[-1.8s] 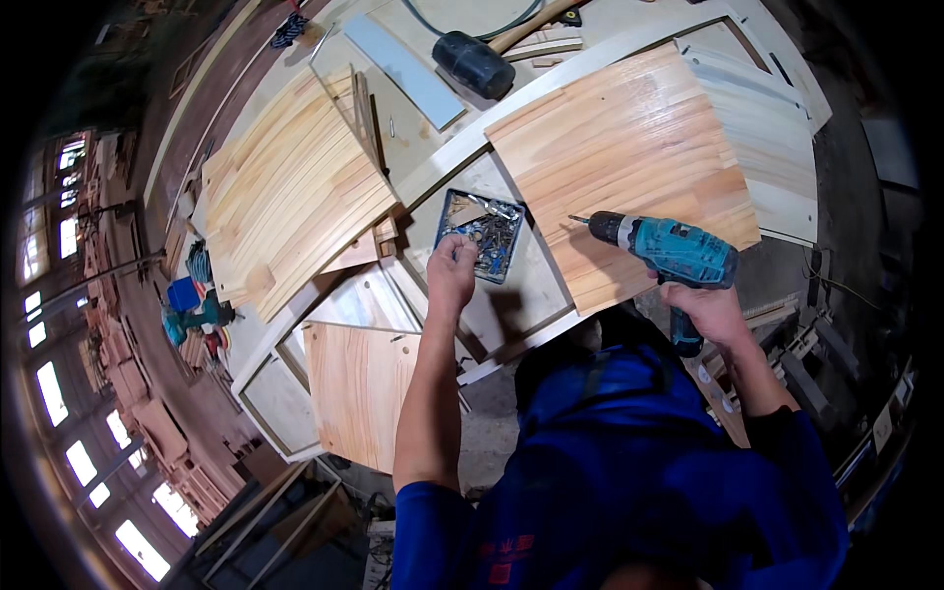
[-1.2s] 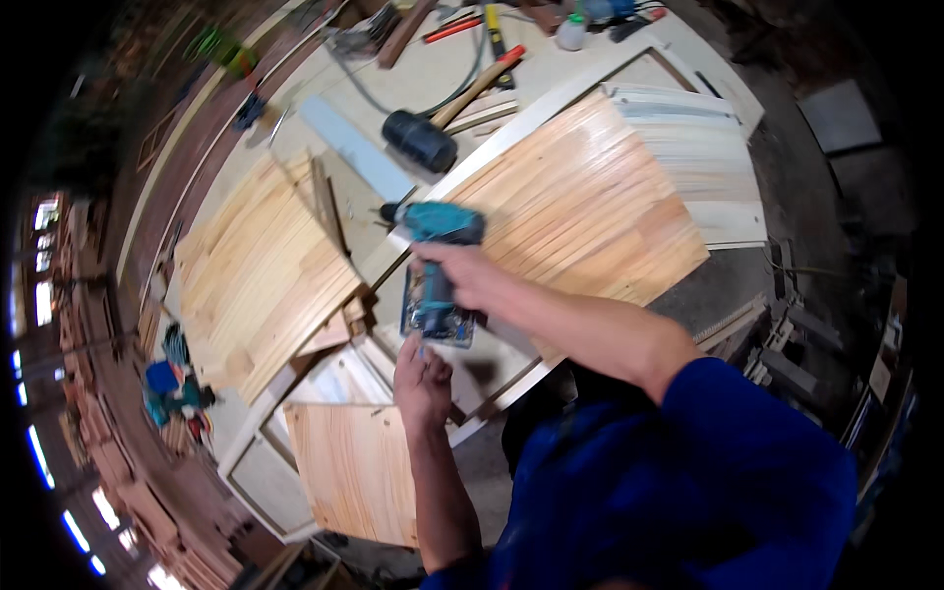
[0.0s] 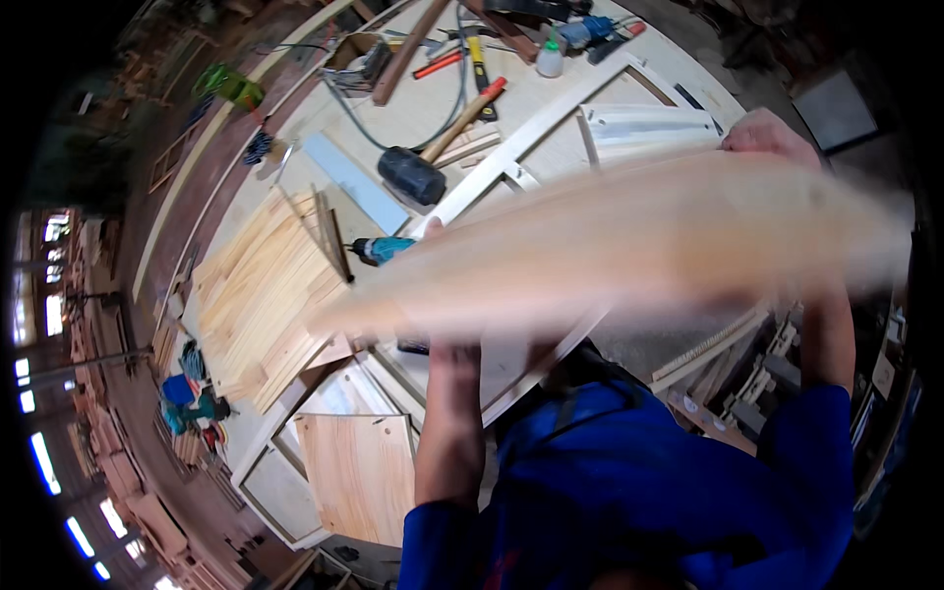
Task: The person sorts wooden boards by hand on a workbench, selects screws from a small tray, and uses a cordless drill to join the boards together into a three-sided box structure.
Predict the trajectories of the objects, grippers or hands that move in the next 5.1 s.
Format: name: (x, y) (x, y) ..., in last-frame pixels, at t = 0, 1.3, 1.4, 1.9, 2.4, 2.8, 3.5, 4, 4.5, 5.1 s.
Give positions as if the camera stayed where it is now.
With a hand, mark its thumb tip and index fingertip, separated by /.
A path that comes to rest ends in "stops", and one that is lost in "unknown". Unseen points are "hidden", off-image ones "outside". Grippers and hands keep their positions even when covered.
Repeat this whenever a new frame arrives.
orange striped pine board: (619, 243) (585, 233) (588, 245) (514, 140) (459, 106) (413, 130) stops
pale yellow pine board with a knot: (268, 298) (268, 298) (268, 298) (268, 298) (268, 298) (268, 298) (282, 292) (287, 125) (303, 90) (326, 199)
left hand: (425, 246)/(468, 231) (457, 268)/(497, 252) (462, 269)/(503, 253) (417, 292)/(447, 270) (392, 418)/(402, 411) (317, 401)/(322, 398) (273, 394)/(282, 398) (285, 381)/(255, 347) (303, 338)/(308, 323) (258, 383)/(273, 340)
right hand: (738, 178)/(736, 153) (695, 195)/(668, 187) (692, 211)/(667, 210) (614, 151)/(589, 144) (491, 126)/(485, 124) (460, 209)/(464, 218) (333, 255)/(356, 251) (338, 246)/(333, 293) (335, 261)/(336, 324) (382, 286)/(373, 324)

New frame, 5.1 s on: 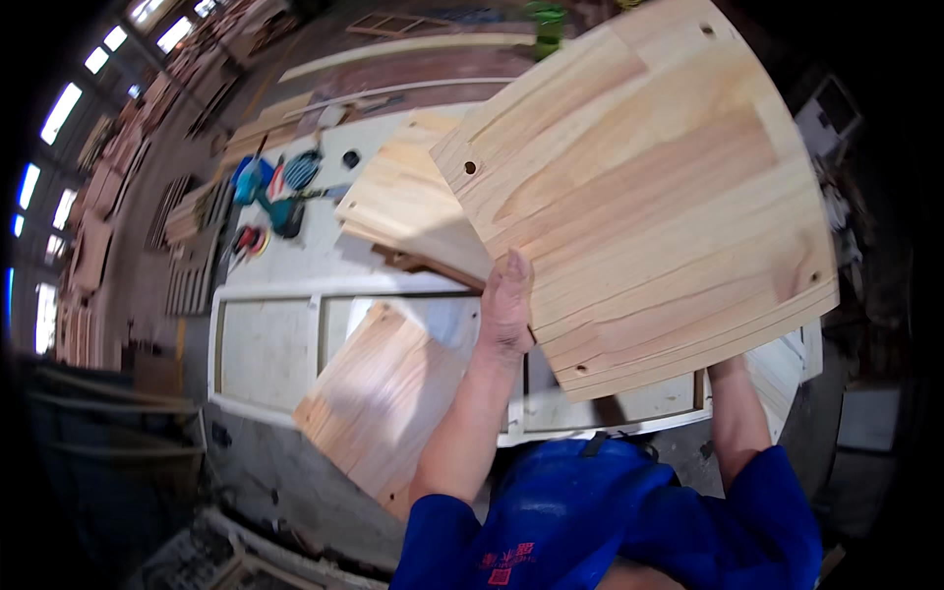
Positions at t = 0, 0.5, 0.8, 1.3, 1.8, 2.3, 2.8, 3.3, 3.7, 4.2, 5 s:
teal cordless drill: (583, 287) (583, 287) (583, 287) (590, 276) (697, 253) (639, 251) (595, 211) (535, 140) (504, 120) (478, 110) (474, 112)
pale yellow pine board with a knot: (649, 206) (444, 298) (435, 292) (430, 294) (435, 285) stops
metal connector screw with blue sleeve: hidden hidden hidden hidden hidden (519, 234) (505, 214) (480, 186) stops
metal connector screw with blue sleeve: hidden hidden hidden hidden hidden (505, 250) (499, 227) (495, 195) (496, 191) (498, 191) hidden
left hand: (494, 260)/(521, 244) (360, 312)/(379, 310) (354, 310)/(376, 310) (350, 341)/(349, 332) (458, 271)/(461, 267) (490, 226)/(497, 228) (486, 204)/(495, 203) (480, 186)/(489, 174) stops
right hand: (684, 290)/(629, 307) (563, 277)/(557, 277) (606, 312)/(608, 319) (573, 294)/(577, 299) (684, 297)/(679, 276) (623, 291)/(613, 260) (595, 248)/(585, 204) (554, 175)/(541, 162) (531, 149)/(519, 139) (509, 134)/(497, 126) (506, 135)/(492, 124)

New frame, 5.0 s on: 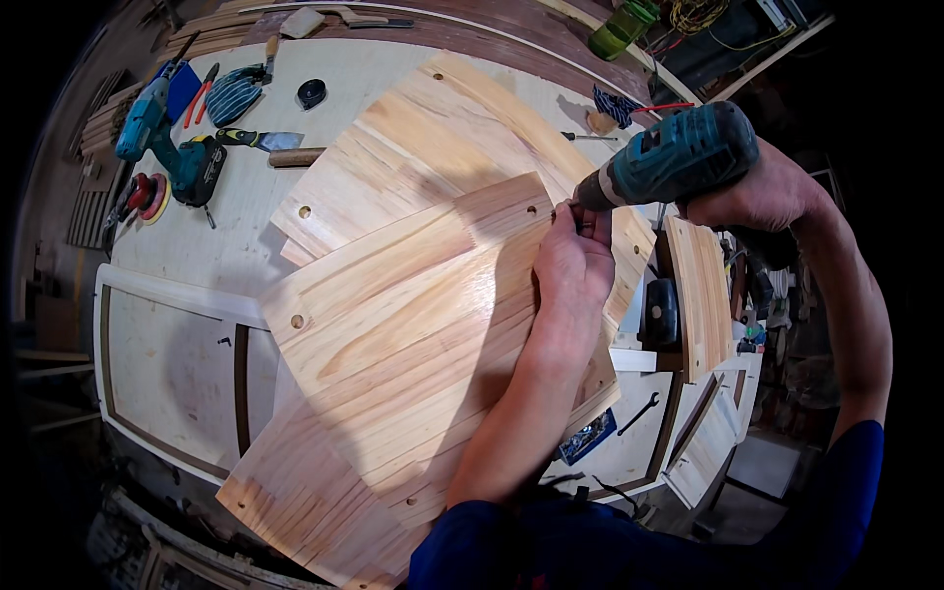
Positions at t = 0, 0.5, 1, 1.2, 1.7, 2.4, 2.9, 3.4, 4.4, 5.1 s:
teal cordless drill: (679, 156) (674, 157) (673, 164) (689, 171) (763, 241) (757, 368) (746, 394) (725, 448) (733, 423) (733, 418)
metal connector screw with blue sleeve: hidden hidden hidden hidden (591, 245) (586, 329) (607, 355) (620, 398) (623, 386) (616, 384)
left hand: (555, 206)/(571, 198) (557, 202)/(573, 194) (559, 199)/(573, 195) (575, 201)/(586, 197) (580, 224)/(586, 217) (581, 335)/(591, 317) (591, 349)/(606, 346) (608, 389)/(618, 386) (618, 385)/(634, 382) (601, 392)/(611, 388)
right hand: (698, 221)/(671, 177) (697, 220)/(667, 175) (693, 218)/(656, 169) (711, 226)/(671, 183) (746, 294)/(734, 254) (737, 412)/(731, 366) (727, 437)/(722, 398) (717, 478)/(720, 418) (726, 460)/(721, 397) (724, 455)/(718, 394)

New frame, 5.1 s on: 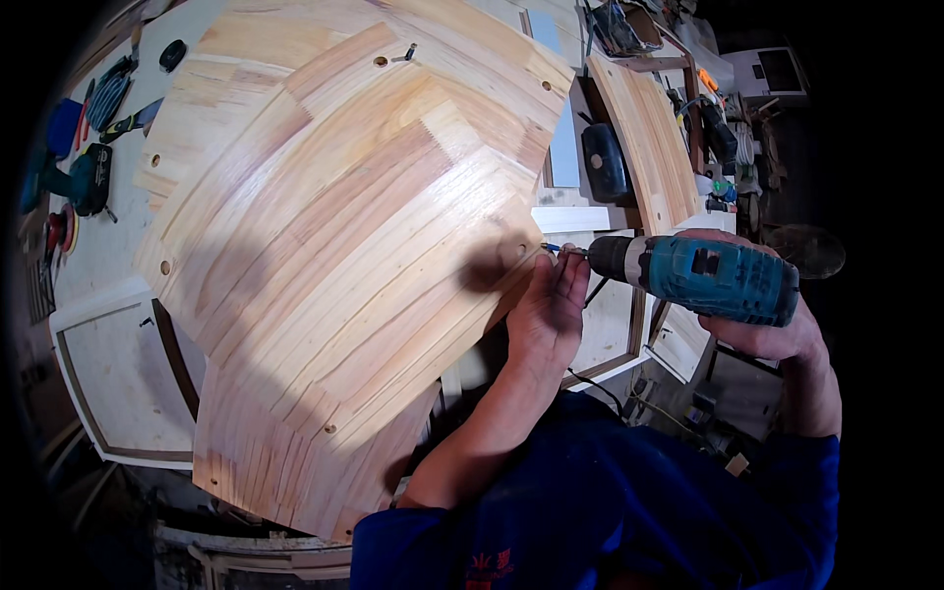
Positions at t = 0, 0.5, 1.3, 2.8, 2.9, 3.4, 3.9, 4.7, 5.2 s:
teal cordless drill: (712, 276) (711, 274) (696, 273) (591, 320) (595, 320) (609, 329) stops
pale yellow pine board with a knot: (347, 233) (347, 233) (347, 233) (327, 204) (330, 213) (387, 393) (357, 484) (272, 481) (383, 450)
metal connector screw with blue sleeve: (409, 53) (409, 53) (409, 53) (477, 71) (495, 79) (628, 429) (496, 560) (452, 536) (490, 350)
metal connector screw with blue sleeve: (556, 248) (553, 247) (550, 248) (507, 252) (515, 257) (486, 535) (337, 589) outside outside
left hand: (538, 259)/(551, 254) (538, 262)/(551, 256) (538, 262)/(551, 257) (382, 297)/(369, 271) (387, 313)/(370, 282) (388, 549)/(344, 495) (246, 560)/(255, 537) (263, 576)/(232, 532) (288, 542)/(269, 480)
right hand: (708, 327)/(685, 244) (706, 323)/(681, 242) (706, 330)/(669, 240) (620, 329)/(607, 301) (620, 327)/(612, 296) (641, 349)/(653, 254) (516, 495)/(473, 434) (389, 495)/(379, 436) (547, 456)/(525, 444)

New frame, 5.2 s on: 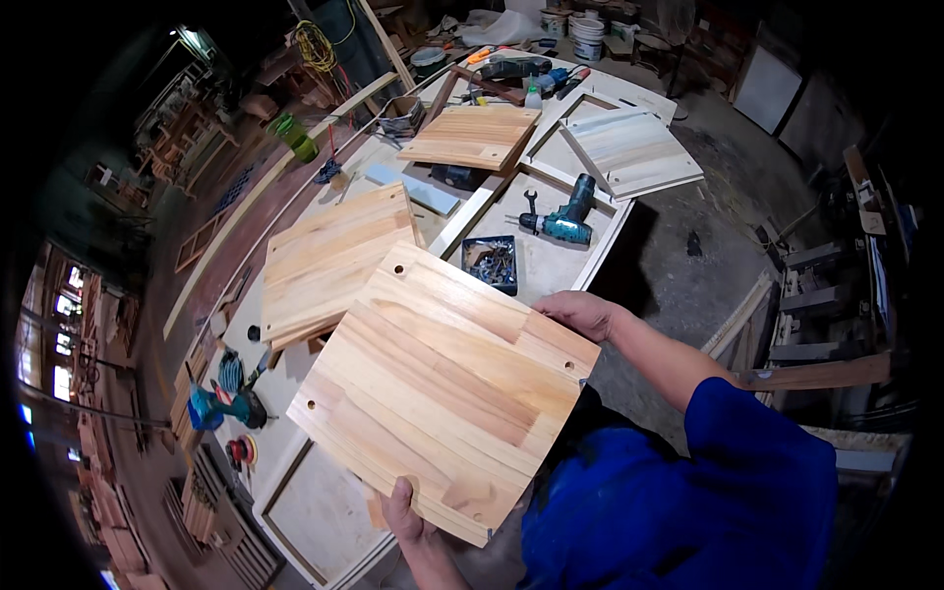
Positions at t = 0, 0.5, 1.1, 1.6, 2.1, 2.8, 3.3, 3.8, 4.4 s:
orange striped pine board: (470, 136) (470, 136) (476, 141) (474, 143) (474, 143) (473, 139) (467, 132) (456, 41) (387, 140)
pale yellow pine board with a knot: (443, 391) (350, 292) (343, 298) (352, 292) (352, 295) (382, 248) (361, 275) (381, 253) (383, 277)
metal connector screw with blue sleeve: (448, 294) (414, 225) (392, 249) (397, 238) (409, 219) (461, 189) (424, 207) (445, 192) hidden
metal connector screw with blue sleeve: (490, 534) (412, 361) (415, 366) (418, 355) (429, 337) (445, 324) (430, 324) (448, 296) hidden
left hand: (398, 480)/(388, 452) (335, 339)/(346, 328) (347, 350)/(359, 342) (366, 358)/(376, 347) (376, 337)/(370, 333) (381, 297)/(372, 294) (373, 308)/(367, 310) (392, 299)/(399, 307) (381, 299)/(381, 309)
right hand: (535, 310)/(526, 320) (520, 157)/(517, 167) (502, 151)/(499, 155) (663, 186)/(665, 194) (662, 194)/(659, 206) (510, 155)/(508, 163) (506, 132)/(503, 136) (541, 63)/(515, 72) (512, 118)/(483, 129)

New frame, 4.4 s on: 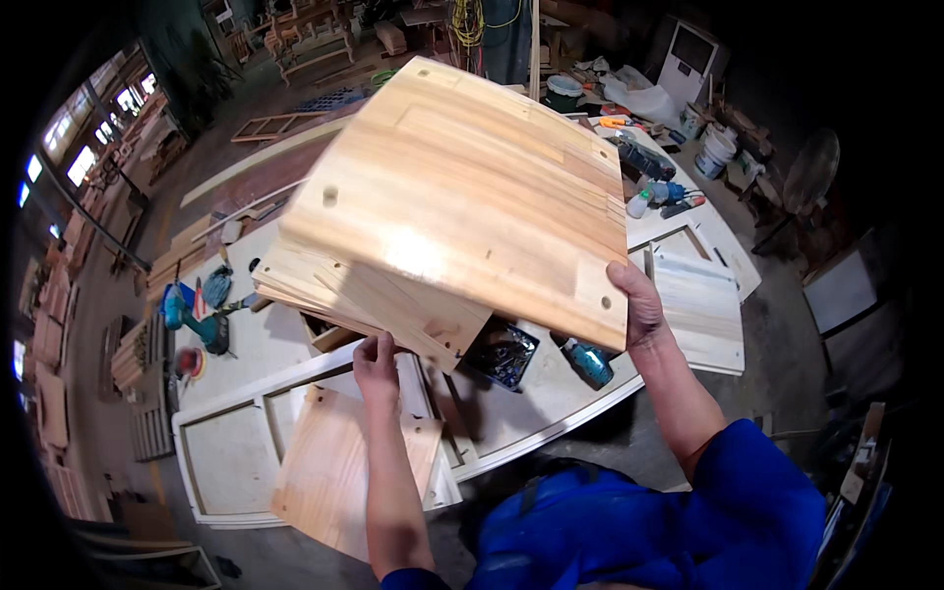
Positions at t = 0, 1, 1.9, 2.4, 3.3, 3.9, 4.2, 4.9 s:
orange striped pine board: (472, 199) (576, 212) (560, 216) stops
pale yellow pine board with a knot: (395, 310) (408, 280) (276, 358) stops
pinkish pine board: (351, 472) (351, 472) (371, 471) (363, 465) (357, 444) (311, 457) (326, 459) (274, 478)
whitish board with a blue-grey stain: hidden (376, 391) (376, 391) (376, 391) (376, 391) (376, 391) (376, 391) (366, 443)
left hand: (381, 337)/(377, 340) (454, 344)/(453, 347) (305, 518)/(305, 521) (321, 529)/(309, 513) (311, 552)/(318, 523) (298, 528)/(307, 513) (285, 520)/(290, 506) (253, 552)/(252, 535)
right hand: (613, 265)/(576, 243) (605, 238)/(598, 238) (483, 440)/(484, 447) (439, 480)/(428, 479) (409, 476)/(399, 452) (334, 526)/(335, 503) (362, 518)/(359, 508) (434, 478)/(437, 466)

